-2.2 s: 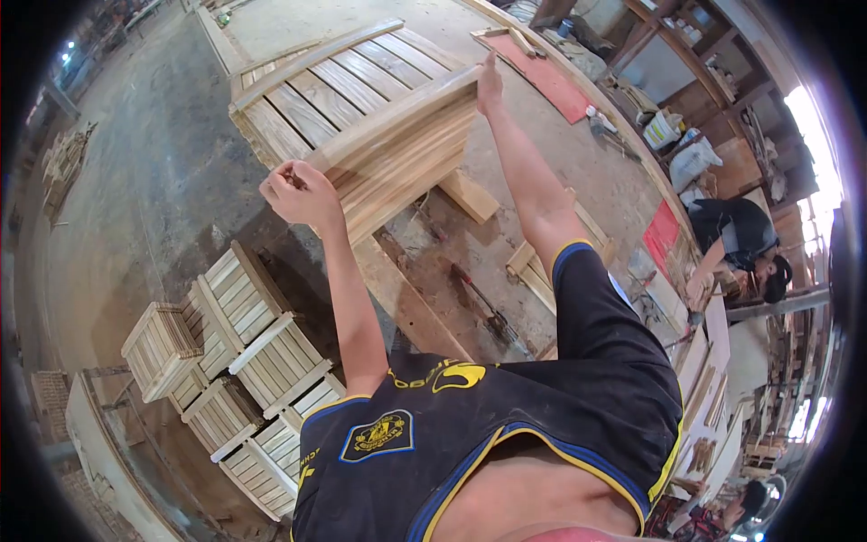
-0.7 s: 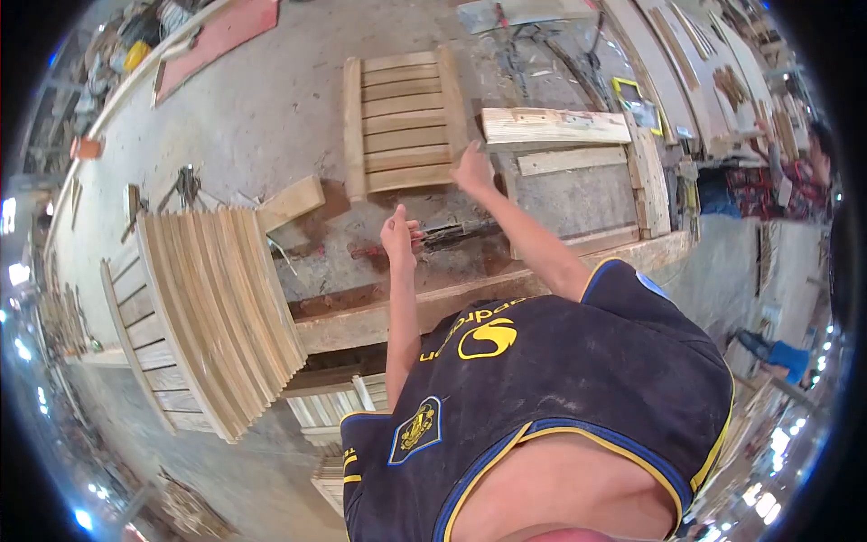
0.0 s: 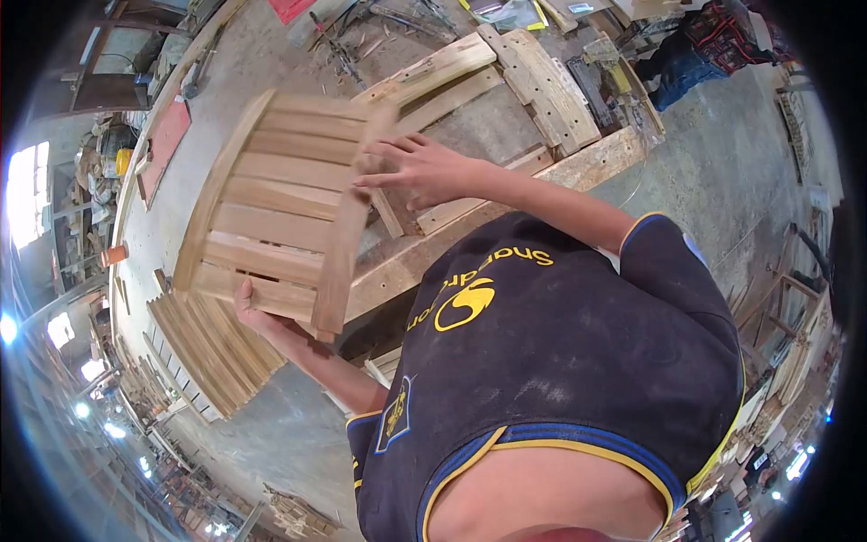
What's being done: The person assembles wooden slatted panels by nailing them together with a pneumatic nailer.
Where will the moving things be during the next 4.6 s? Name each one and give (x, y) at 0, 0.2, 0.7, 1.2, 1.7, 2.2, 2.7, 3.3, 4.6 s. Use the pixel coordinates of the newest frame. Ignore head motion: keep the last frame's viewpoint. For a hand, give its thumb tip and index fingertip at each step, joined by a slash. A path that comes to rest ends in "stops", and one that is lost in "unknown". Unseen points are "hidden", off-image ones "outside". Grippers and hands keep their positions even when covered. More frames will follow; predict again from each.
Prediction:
slatted wooden panel: (282, 210) (358, 184) (451, 154) stops
red-handled toggle clamp: (336, 240) (336, 240) (336, 240) (336, 240) (336, 240) (335, 241) hidden hidden (366, 220)
red-handled toggle clamp: (339, 57) (339, 57) (339, 57) (339, 57) (339, 57) (339, 57) (339, 57) (343, 66) (352, 75)
left hand: (248, 279)/(251, 255) (293, 237)/(306, 217) (403, 181)/(395, 184) (394, 207)/(393, 215) (368, 206)/(366, 210) (264, 279)/(274, 263) (362, 198)/(357, 202) (306, 8)/(306, 10) (350, 207)/(349, 213)
right hand: (412, 195)/(359, 179) (460, 200)/(426, 173) (510, 187)/(505, 166) (500, 169)/(506, 165) (499, 168)/(505, 164) (501, 168)/(508, 165) (499, 149)/(503, 148) outside (606, 76)/(611, 71)

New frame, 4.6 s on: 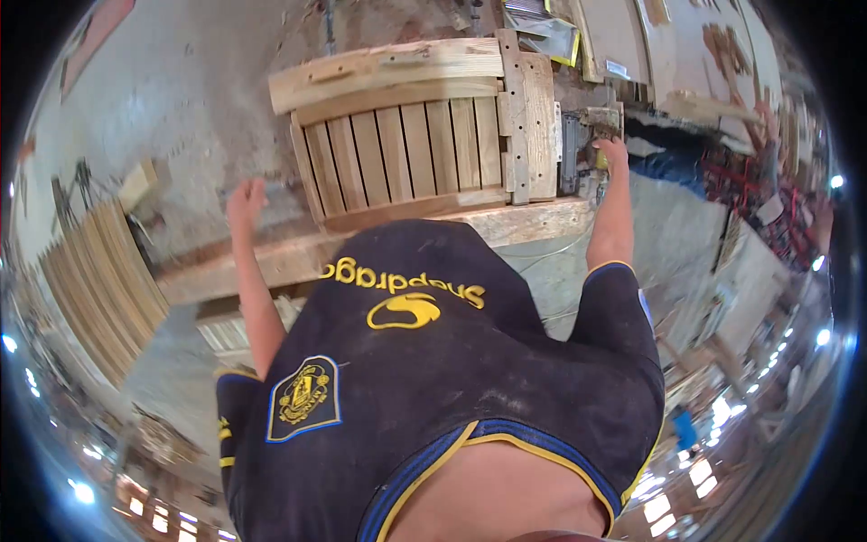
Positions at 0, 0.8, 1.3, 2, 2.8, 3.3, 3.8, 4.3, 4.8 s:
pneumatic nail gun: (591, 146) (515, 121) (510, 119) (437, 117) (331, 127) (361, 239) (354, 249) (396, 240) (467, 228)
red-handled toggle clamp: (275, 190) (250, 202) (257, 198) (247, 201) (233, 210) (228, 221) (231, 219) (230, 213) (249, 206)
left hand: (262, 182)/(259, 184) (241, 178)/(246, 174) (239, 179)/(246, 174) (237, 180)/(243, 176) (238, 178)/(243, 173) (246, 179)/(249, 192) (244, 176)/(246, 190) (243, 174)/(243, 190) (244, 171)/(249, 170)
right hand: (595, 142)/(602, 139) (507, 114)/(511, 121) (496, 116)/(504, 123) (423, 118)/(431, 121) (321, 136)/(333, 132) (381, 247)/(368, 227) (374, 263)/(363, 242) (421, 256)/(408, 232) (482, 247)/(477, 223)

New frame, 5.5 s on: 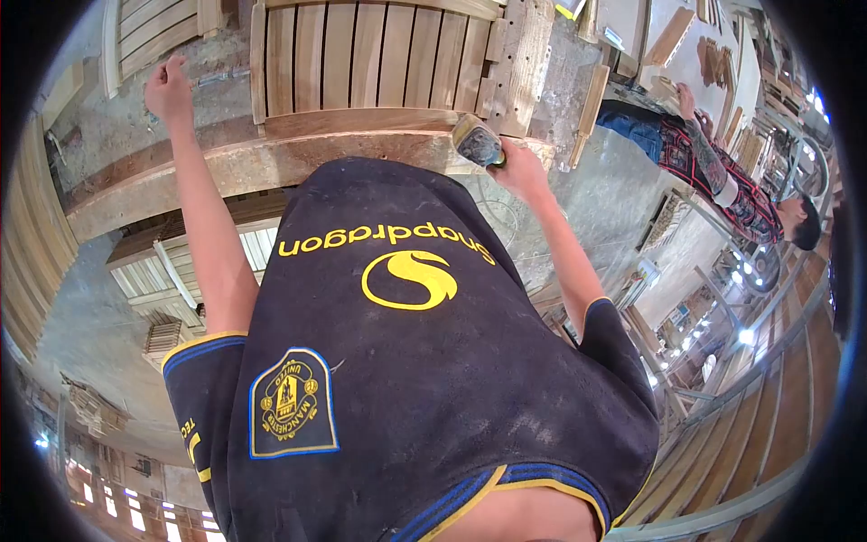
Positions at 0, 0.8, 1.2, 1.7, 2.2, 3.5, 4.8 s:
pneumatic nail gun: (481, 144) (495, 144) (530, 123) (572, 82) hidden (574, 97) (574, 97)
left hand: (175, 57)/(183, 57) (171, 59)/(179, 57) (173, 61)/(177, 61) outside unknown
right hand: (491, 167)/(497, 142) (509, 163)/(508, 136) (530, 150)/(534, 136) (567, 52)/(574, 56) unknown

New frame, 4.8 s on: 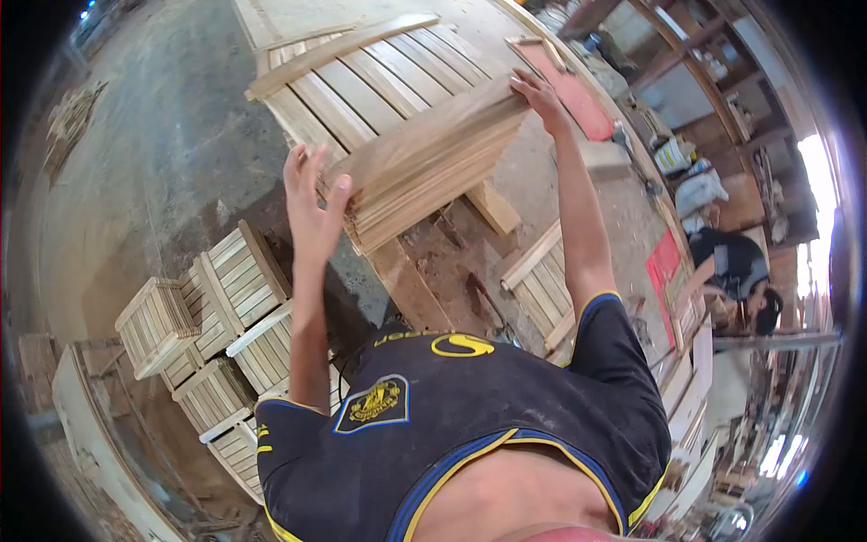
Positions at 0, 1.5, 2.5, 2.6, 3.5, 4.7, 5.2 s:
slatted wooden panel: (379, 98) (449, 93) (449, 93) (449, 93) (449, 93) hidden hidden
slatted wooden panel: (545, 285) (562, 276) (551, 410) (552, 414) (547, 415) stops
red-handled toggle clamp: (499, 322) (499, 322) (499, 322) (499, 322) (551, 354) (639, 378) (608, 379)
red-handled toggle clamp: (620, 330) (620, 330) (620, 330) (620, 330) (620, 330) (582, 289) (623, 331)
left hand: (335, 167)/(318, 147) (557, 299)/(554, 292) (551, 400)/(542, 391) (551, 394)/(543, 383) (532, 302)/(534, 314) (630, 274)/(626, 268) (625, 335)/(619, 338)
right hand: (517, 78)/(520, 77) (564, 327)/(561, 334) (560, 454)/(560, 455) (559, 453)/(559, 455) (570, 443)/(567, 446) (639, 386)/(633, 392) (631, 433)/(631, 434)

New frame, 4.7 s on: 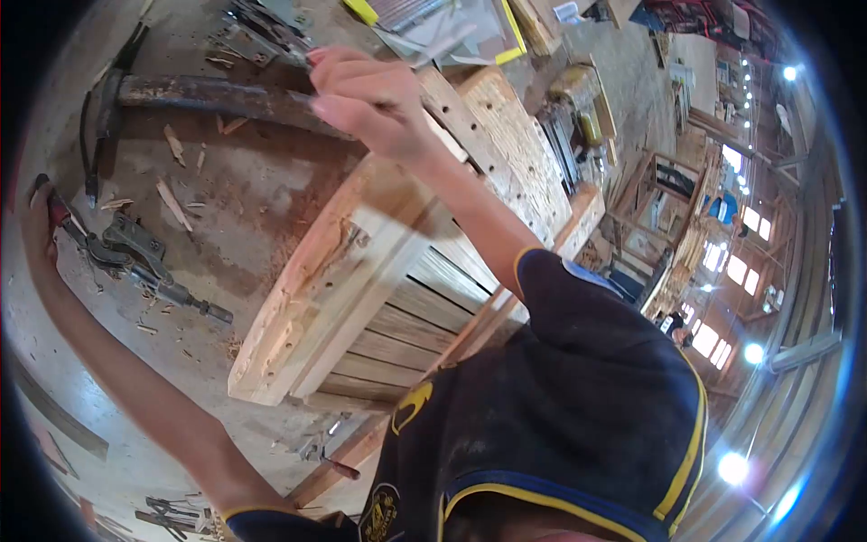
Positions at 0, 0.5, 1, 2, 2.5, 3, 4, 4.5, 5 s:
pneumatic nail gun: (574, 119) (574, 119) (601, 142) (519, 298) (418, 391) (385, 442) (459, 416) (491, 383) (537, 336)
red-handled toggle clamp: (317, 447) (349, 463) (362, 468) (351, 470) (345, 481) (341, 482) (343, 477) (344, 475) (325, 452)
red-handled toggle clamp: (129, 255) (134, 255) (169, 322) stops
red-handled toggle clamp: (271, 30) (287, 41) stops
left hand: (38, 194)/(39, 189) (157, 341)/(178, 346) (318, 471)/(312, 465) (324, 461)/(321, 454) (325, 463)/(323, 451) (329, 461)/(330, 449) (334, 465)/(332, 455) (331, 463)/(332, 457) (315, 453)/(312, 438)
right hand: (307, 112)/(340, 116) (530, 70)/(529, 56) (602, 152)/(598, 144) (518, 304)/(517, 300) (417, 404)/(423, 387) (380, 449)/(389, 437) (483, 418)/(464, 407) (516, 384)/(498, 370) (557, 343)/(541, 323)

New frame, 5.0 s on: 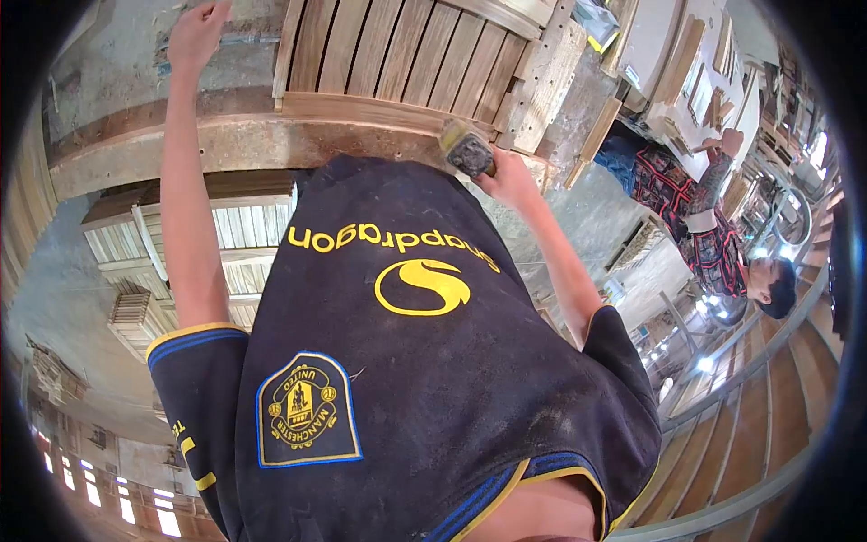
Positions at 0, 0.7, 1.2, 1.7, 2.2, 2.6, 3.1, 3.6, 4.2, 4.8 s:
pneumatic nail gun: (469, 150) (466, 91) outside outside (612, 99) (595, 123) stops
red-handled toggle clamp: (196, 43) (195, 50) (186, 55) (188, 55) (202, 56) (173, 54) stops
left hand: (226, 2)/(224, 14) outside/(224, 17) (219, 1)/(217, 25) (224, 0)/(221, 15) (231, 50)/(213, 49) outside unknown
right hand: (476, 176)/(480, 146) (461, 99)/(468, 108) outside outside/(436, 5) (598, 90)/(594, 98) (589, 38)/(575, 40) unknown

